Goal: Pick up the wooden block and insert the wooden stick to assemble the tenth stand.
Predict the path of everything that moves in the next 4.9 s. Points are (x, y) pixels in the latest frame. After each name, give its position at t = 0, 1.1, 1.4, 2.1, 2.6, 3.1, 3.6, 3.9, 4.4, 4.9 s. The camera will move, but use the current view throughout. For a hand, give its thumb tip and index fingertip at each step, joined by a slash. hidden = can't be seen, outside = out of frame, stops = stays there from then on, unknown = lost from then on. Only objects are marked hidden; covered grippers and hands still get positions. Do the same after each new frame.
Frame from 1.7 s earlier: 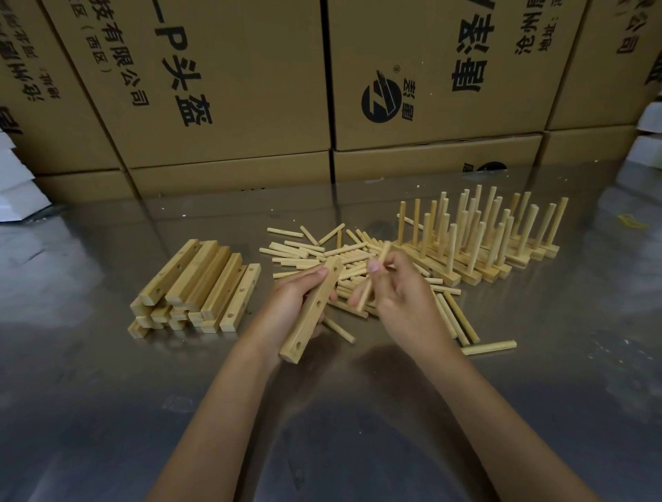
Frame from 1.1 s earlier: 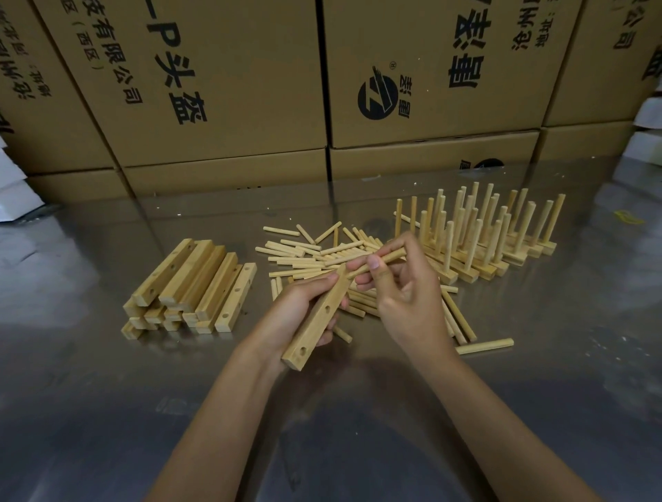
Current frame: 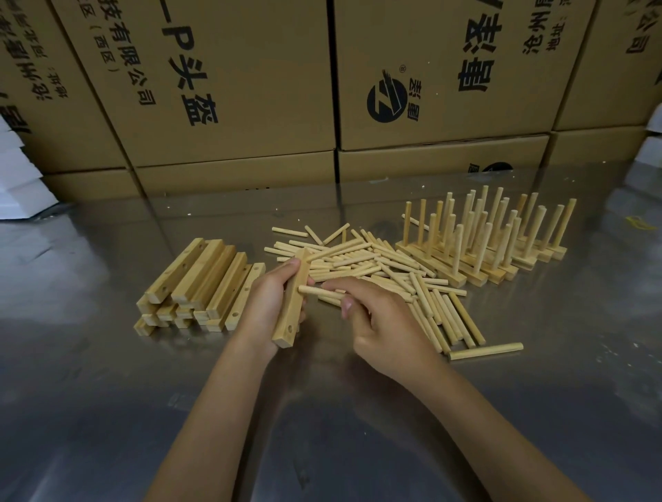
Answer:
wooden block with three holes: (293, 298) (310, 304) (287, 298) (269, 292) (274, 295) (281, 291) (292, 295) (294, 297) (315, 301) (298, 293)
thin wooden stick: (333, 252) (359, 266) (324, 247) (298, 238) (306, 243) (307, 233) (323, 242) (330, 246) (358, 259) (329, 238)
thin wooden stick: (329, 295) (346, 301) (324, 276) (299, 262) (308, 269) (309, 261) (325, 270) (333, 276) (356, 295) (334, 270)
thin wooden stick: hidden hidden (343, 305) (337, 303) (310, 303) (316, 300) (320, 323) (328, 331) (336, 339) (339, 312)
left hand: (298, 261)/(314, 276) (319, 262)/(335, 270) (286, 259)/(303, 267) (268, 260)/(284, 263) (274, 260)/(290, 266) (275, 257)/(291, 260) (286, 258)/(301, 265) (291, 260)/(306, 268) (314, 260)/(325, 265) (288, 255)/(296, 247)
right hand: (348, 302)/(320, 285) (343, 302)/(328, 292) (348, 284)/(359, 260) (351, 304)/(353, 304) (330, 290)/(334, 291) (340, 284)/(346, 289) (308, 319)/(294, 310) (310, 331)/(305, 332) (321, 334)/(327, 344) (324, 315)/(318, 315)

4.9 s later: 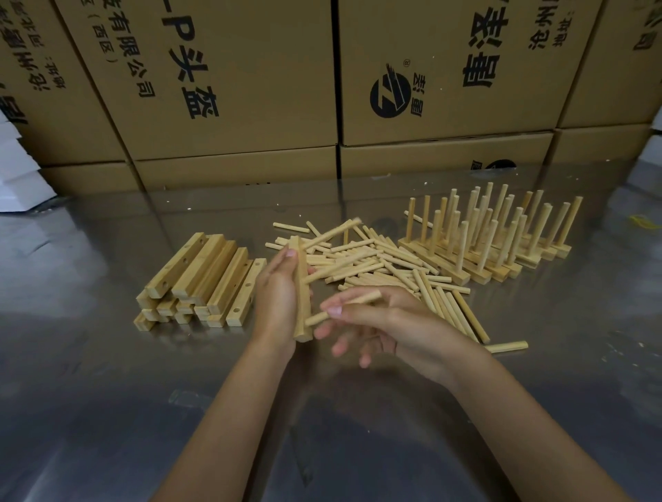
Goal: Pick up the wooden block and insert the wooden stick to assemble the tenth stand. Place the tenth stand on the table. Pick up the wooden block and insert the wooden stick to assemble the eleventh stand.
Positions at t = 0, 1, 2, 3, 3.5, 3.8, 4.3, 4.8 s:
wooden block with three holes: (300, 289) (366, 256) (461, 281) (468, 265) stops
wooden block with three holes: (246, 292) (246, 292) (246, 292) (246, 292) (253, 282) (257, 276) (280, 309) (272, 290)
thin wooden stick: (332, 234) (333, 204) (417, 240) (437, 228) stops
thin wooden stick: (337, 266) (374, 216) (465, 240) (472, 234) stops
thin wooden stick: (343, 308) (418, 228) (513, 242) stops
left hand: (290, 251)/(298, 242) (325, 253)/(316, 237) (370, 282)/(354, 254) (336, 278)/(340, 259) (266, 279)/(264, 257) (278, 292)/(269, 273) (291, 289)/(290, 302) (283, 275)/(281, 273)
right hand: (328, 312)/(321, 312) (398, 266)/(406, 253) (501, 286)/(494, 267) (497, 270)/(505, 261) (488, 269)/(485, 262) (350, 287)/(344, 289) (314, 316)/(308, 297) (299, 320)/(313, 311)

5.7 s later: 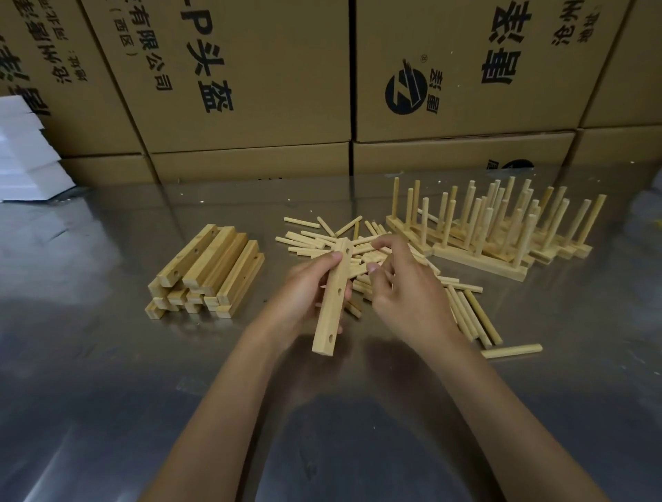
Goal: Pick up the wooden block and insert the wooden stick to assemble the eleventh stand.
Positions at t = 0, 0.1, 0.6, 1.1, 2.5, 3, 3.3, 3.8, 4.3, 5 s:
wooden block with three holes: (333, 297) (329, 295) (334, 297) (309, 284) (295, 284) (285, 288) (279, 288) (289, 288) (290, 290) (361, 253)
thin wooden stick: (372, 247) (375, 266) (382, 274) (361, 250) (334, 239) (291, 226) (280, 227) (302, 226) (297, 230) (341, 203)
thin wooden stick: hidden hidden hidden hidden (333, 277) (299, 250) (290, 248) (308, 258) (307, 260) (376, 216)
thin wooden stick: hidden hidden hidden hidden hidden (336, 303) (319, 280) (319, 298) (314, 297) (419, 234)
left hand: (341, 252)/(358, 266) (343, 253)/(355, 270) (348, 259)/(367, 272) (314, 244)/(334, 251) (297, 246)/(316, 266) (282, 257)/(304, 257) (273, 261)/(294, 258) (283, 257)/(304, 254) (278, 259)/(300, 255) (314, 252)/(321, 242)
right hand: (370, 263)/(369, 247) (369, 269)/(373, 257) (369, 272)/(369, 267) (360, 261)/(370, 247) (344, 274)/(349, 283) (341, 310)/(349, 310) (343, 287)/(338, 286) (329, 295)/(318, 293) (315, 292)/(312, 296) (392, 265)/(390, 265)

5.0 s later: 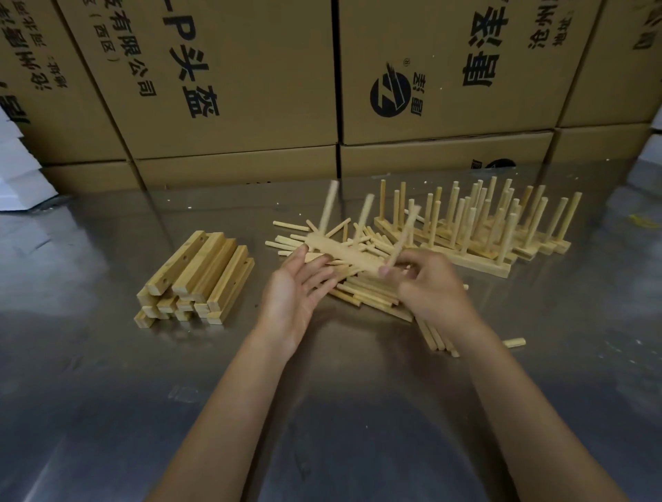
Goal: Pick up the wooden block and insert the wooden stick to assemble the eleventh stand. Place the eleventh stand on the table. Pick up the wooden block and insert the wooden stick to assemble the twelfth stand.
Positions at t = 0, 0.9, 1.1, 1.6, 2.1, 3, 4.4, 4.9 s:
wooden block with three holes: (349, 256) (466, 267) stops
wooden block with three holes: (228, 276) (237, 262) (241, 264) (249, 280) (350, 295) (287, 294) (298, 301) (309, 303)
thin wooden stick: (328, 207) (434, 232) stops
thin wooden stick: (363, 219) (470, 241) stops
thin wooden stick: (403, 236) (510, 243) (514, 249) stops
darker thin wooden stick: hidden hidden hidden hidden hidden (346, 261) (372, 265) (366, 275)
left hand: (303, 255)/(310, 246) (254, 279)/(244, 261) (262, 293)/(250, 269) (263, 294)/(257, 274) (355, 293)/(356, 276) (304, 257)/(316, 250) (304, 260)/(318, 250) (319, 264)/(336, 257)
right hand: (379, 266)/(378, 266) (510, 265)/(528, 257) (473, 263)/(466, 264) (398, 284)/(403, 289) (366, 263)/(358, 269) (360, 275)/(357, 272) (371, 263)/(373, 261) (355, 271)/(360, 277)

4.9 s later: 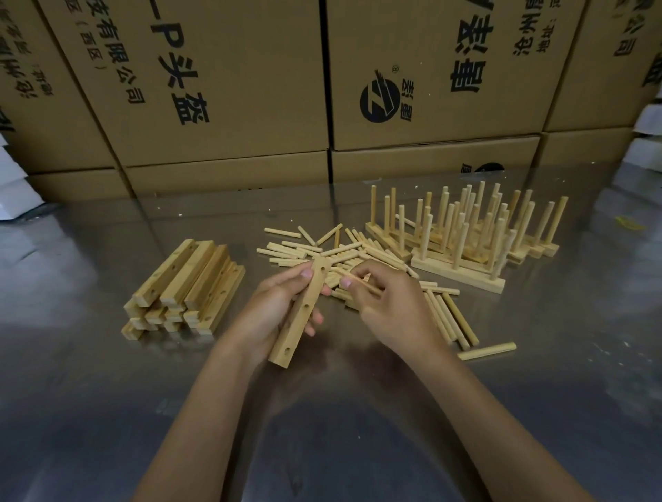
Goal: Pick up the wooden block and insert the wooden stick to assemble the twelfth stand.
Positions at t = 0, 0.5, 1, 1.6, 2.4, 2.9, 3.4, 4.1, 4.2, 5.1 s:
wooden block with three holes: (300, 312) (303, 315) (303, 318) (304, 315) (269, 295) (268, 309) (285, 318) (299, 319) (300, 319) (283, 304)
darker thin wooden stick: (358, 282) (356, 289) (353, 294) (355, 291) (311, 292) (274, 295) (235, 298) stops
thin wooden stick: hidden hidden hidden hidden hidden (366, 308) (360, 301) (355, 291) (354, 291) (326, 258)
left hand: (310, 272)/(327, 264) (324, 277)/(338, 263) (323, 281)/(341, 274) (325, 280)/(333, 265) (269, 256)/(280, 245) (271, 273)/(273, 258) (292, 287)/(297, 275) (318, 288)/(334, 286) (320, 287)/(336, 287) (287, 271)/(302, 276)
right hand: (346, 279)/(351, 285) (353, 289)/(350, 302) (347, 293)/(339, 306) (348, 289)/(339, 297) (293, 309)/(305, 299) (360, 308)/(367, 304) (357, 301)/(354, 301) (351, 291)/(351, 296) (353, 291)/(351, 297) (342, 312)/(344, 296)

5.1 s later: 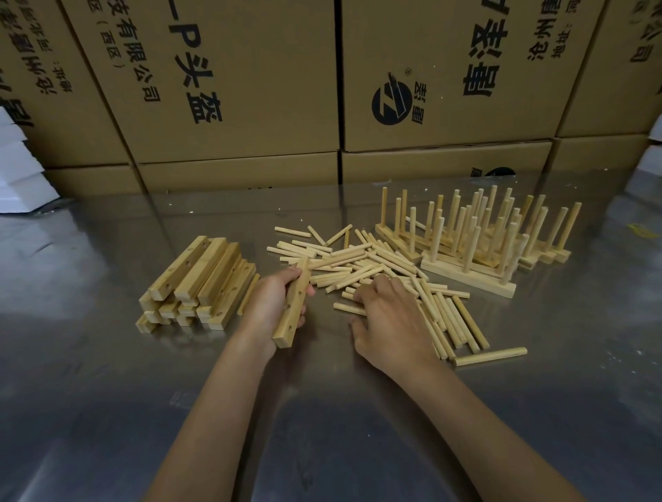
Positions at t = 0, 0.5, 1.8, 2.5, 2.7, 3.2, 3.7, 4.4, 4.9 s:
wooden block with three holes: (294, 302) (300, 305) (289, 301) (290, 301) (307, 305) (315, 307) (279, 300) (276, 298) (283, 298)
thin wooden stick: (337, 258) (344, 264) (334, 259) (334, 262) (355, 277) (363, 279) (317, 259) (308, 253) (315, 252)
thin wooden stick: (357, 311) (335, 301) (329, 285) (330, 289) (340, 306) (348, 310) (321, 284) (310, 274) (319, 279)
thin wooden stick: hidden hidden hidden hidden hidden hidden (353, 307) (312, 314) (314, 318)
left hand: (298, 269)/(313, 275) (308, 271)/(323, 277) (290, 267)/(300, 258) (306, 267)/(314, 263) (329, 273)/(332, 263) (337, 274)/(337, 256) (288, 266)/(291, 258) (280, 265)/(289, 265) (285, 264)/(293, 258)
right hand: (352, 311)/(354, 296) (334, 304)/(320, 297) (345, 299)/(352, 284) (338, 278)/(348, 265) (330, 304)/(322, 304) (334, 308)/(327, 308) (373, 283)/(368, 280) (324, 313)/(302, 309) (321, 317)/(306, 319)

